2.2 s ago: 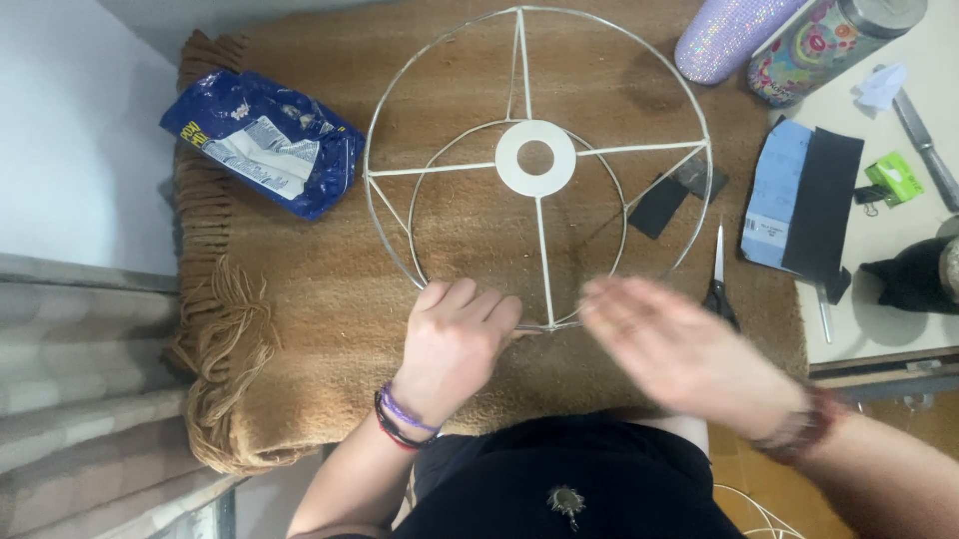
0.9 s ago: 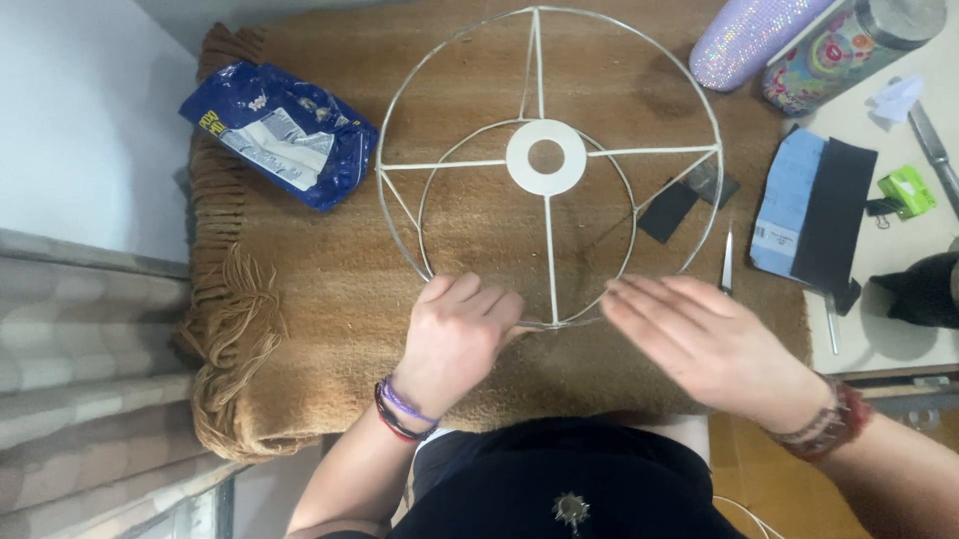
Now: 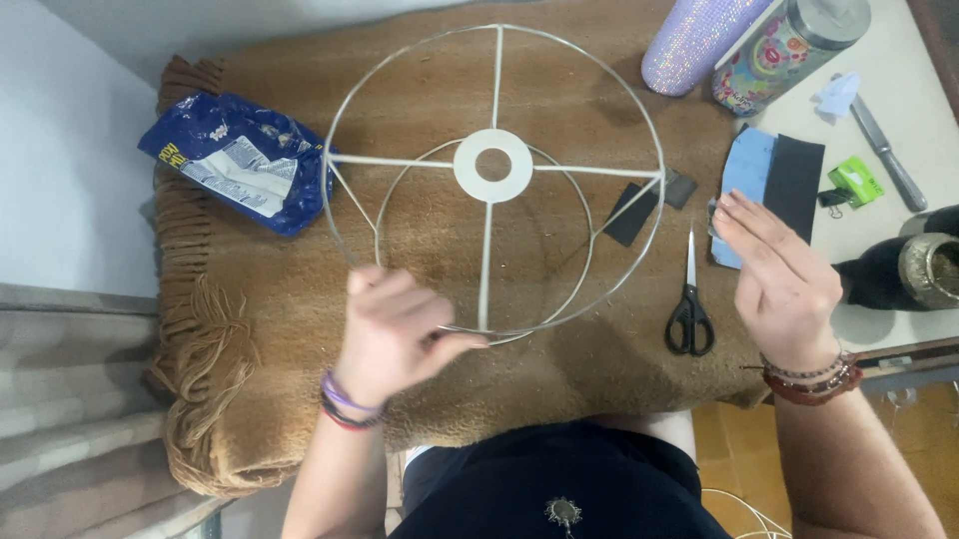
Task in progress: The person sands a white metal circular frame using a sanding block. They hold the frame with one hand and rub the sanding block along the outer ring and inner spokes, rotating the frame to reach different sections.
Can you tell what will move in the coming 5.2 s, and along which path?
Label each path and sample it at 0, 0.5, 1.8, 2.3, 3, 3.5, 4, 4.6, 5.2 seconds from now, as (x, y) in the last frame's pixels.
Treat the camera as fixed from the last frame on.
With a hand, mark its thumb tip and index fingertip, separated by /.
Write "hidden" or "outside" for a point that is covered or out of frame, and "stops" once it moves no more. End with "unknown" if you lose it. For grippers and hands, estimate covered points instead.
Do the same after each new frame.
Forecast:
white wire lampshade frame: (493, 165) (481, 162) (462, 181) (459, 181) (467, 178) (482, 181) (461, 203) (470, 202) (470, 201)
small folded blue-backed sandpaper: (715, 217) (613, 265) (532, 328) (564, 292) (597, 269) (683, 293) (513, 314) (460, 283) (461, 276)
left hand: (489, 346)/(435, 338) (571, 315)/(550, 314) (506, 347)/(489, 339) (504, 347)/(485, 340) (510, 348)/(490, 340) (370, 317)/(358, 321) (400, 360)/(404, 309) (474, 390)/(421, 364) (473, 385)/(415, 365)
right hand: (758, 237)/(712, 221) (663, 284)/(622, 268) (568, 346)/(535, 331) (636, 272)/(596, 263) (638, 295)/(600, 270) (709, 310)/(688, 293) (563, 334)/(521, 327) (513, 321)/(460, 319) (512, 308)/(459, 302)

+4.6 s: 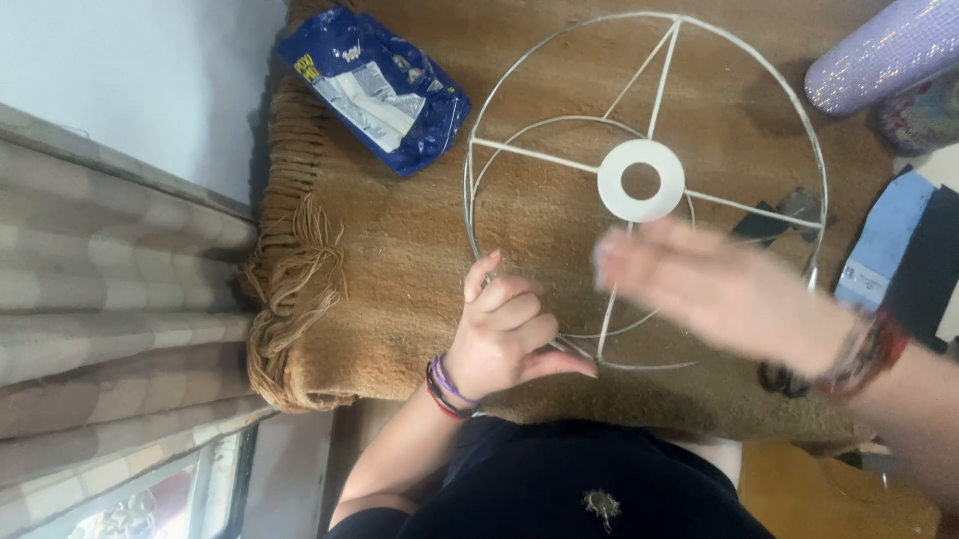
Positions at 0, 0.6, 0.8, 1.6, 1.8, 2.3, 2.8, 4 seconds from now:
small folded blue-backed sandpaper: (602, 264) (610, 257) (647, 349) (615, 266) (612, 271) (593, 309) (614, 233) (590, 270)
right hand: (647, 315)/(598, 301) (653, 302)/(608, 284) (692, 384)/(665, 361) (631, 285)/(623, 275) (624, 295)/(613, 279) (585, 296)/(600, 324) (596, 246)/(615, 293) (582, 266)/(613, 319)

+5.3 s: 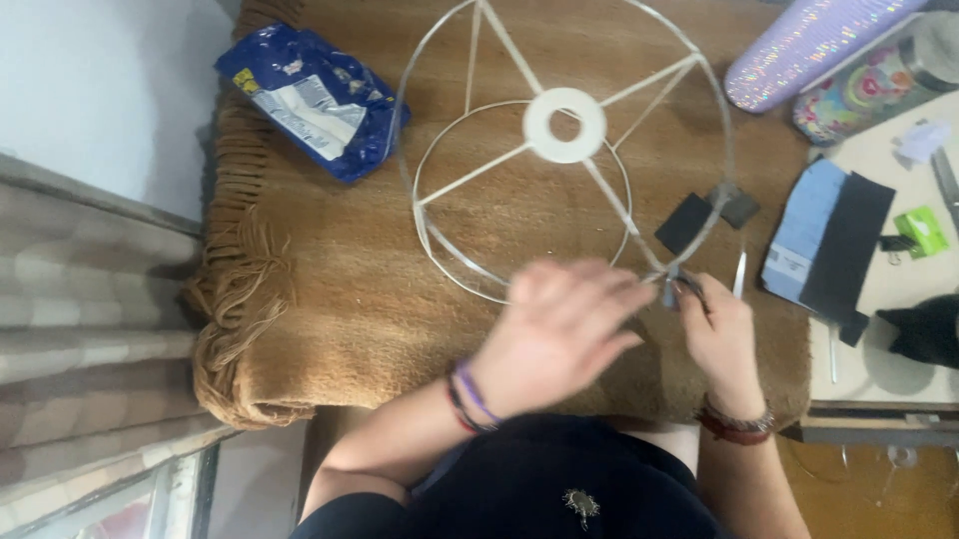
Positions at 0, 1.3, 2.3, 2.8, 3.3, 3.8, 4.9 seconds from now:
white wire lampshade frame: (565, 126) (612, 173) (613, 169) (617, 169) (613, 172) stops
small folded blue-backed sandpaper: (674, 287) (718, 260) (661, 225) (658, 221) (712, 215) (557, 289) (537, 270)
left hand: (628, 326)/(629, 276) (607, 352)/(535, 328) (605, 352)/(534, 330) (603, 355)/(532, 331) (594, 355)/(542, 321) (533, 310)/(496, 283) (513, 306)/(498, 288)
right hand: (678, 288)/(670, 301) (709, 270)/(735, 254) (656, 230)/(674, 240) (675, 247)/(671, 241) (726, 239)/(721, 223) (548, 278)/(551, 322) (524, 262)/(553, 313)

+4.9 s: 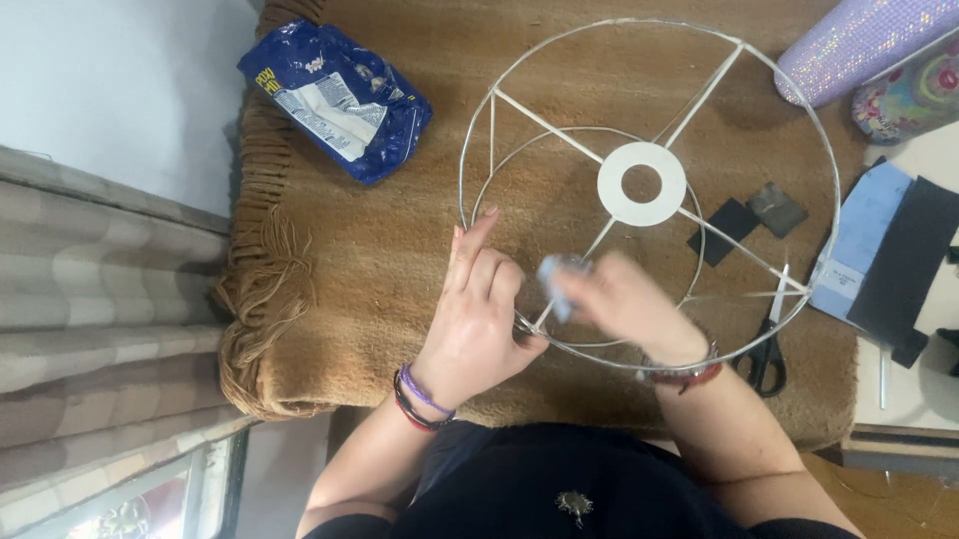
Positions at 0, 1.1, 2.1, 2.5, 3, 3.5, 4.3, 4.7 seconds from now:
white wire lampshade frame: (641, 184) (641, 181) (638, 185) (636, 183) (640, 181) (641, 185) (612, 152) (626, 158)
small folded blue-backed sandpaper: (559, 281) (550, 290) (563, 293) (612, 231) (571, 266) (555, 296) (721, 296) (748, 345)
left hand: (532, 320)/(517, 303) (531, 316)/(513, 305) (529, 311)/(512, 306) (525, 314)/(512, 306) (531, 313)/(514, 305) (530, 315)/(514, 304) (666, 364)/(617, 347) (541, 334)/(525, 207)
right hand: (545, 273)/(575, 326) (561, 267)/(580, 279) (547, 286)/(542, 287) (572, 240)/(567, 253) (555, 269)/(562, 274) (546, 278)/(570, 329) (707, 299)/(704, 281) (743, 329)/(732, 320)

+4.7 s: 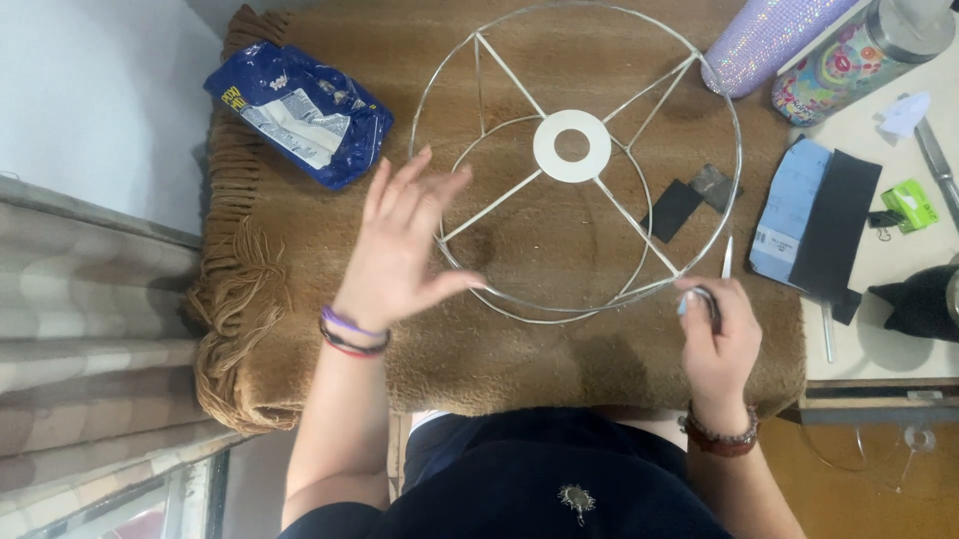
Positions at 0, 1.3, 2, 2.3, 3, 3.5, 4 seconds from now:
white wire lampshade frame: (572, 145) (580, 198) (583, 196) (581, 197) (580, 197) (580, 193) (581, 188)
small folded blue-backed sandpaper: (697, 305) (628, 209) (671, 203) (677, 205) (709, 196) (635, 201) (652, 216)
left hand: (501, 299)/(476, 183) (519, 203)/(523, 203) (520, 204)/(518, 207) (517, 203)/(514, 210) (519, 199)/(517, 205) (518, 201)/(512, 210) (524, 207)/(493, 205)
right hand: (691, 292)/(680, 284) (640, 185)/(618, 224) (678, 174)/(644, 220) (677, 175)/(653, 208) (719, 182)/(664, 210) (669, 194)/(613, 215) (655, 203)/(637, 237)

